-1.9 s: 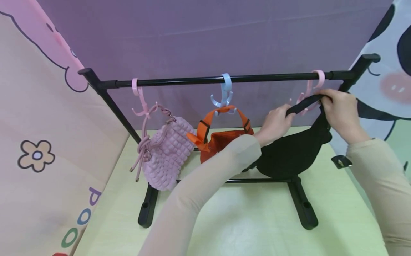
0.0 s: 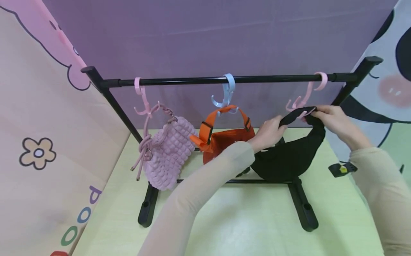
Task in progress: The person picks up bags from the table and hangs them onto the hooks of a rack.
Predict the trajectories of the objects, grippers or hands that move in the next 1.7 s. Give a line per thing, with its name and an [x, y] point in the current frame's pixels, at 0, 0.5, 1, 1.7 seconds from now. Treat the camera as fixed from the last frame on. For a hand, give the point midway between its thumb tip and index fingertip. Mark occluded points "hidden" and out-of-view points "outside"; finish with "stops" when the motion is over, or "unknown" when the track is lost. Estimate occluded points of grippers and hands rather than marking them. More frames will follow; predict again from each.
left hand: [287, 125] [283, 127] [278, 125] [262, 141]
right hand: [309, 110] [308, 111] [311, 110] [315, 117]

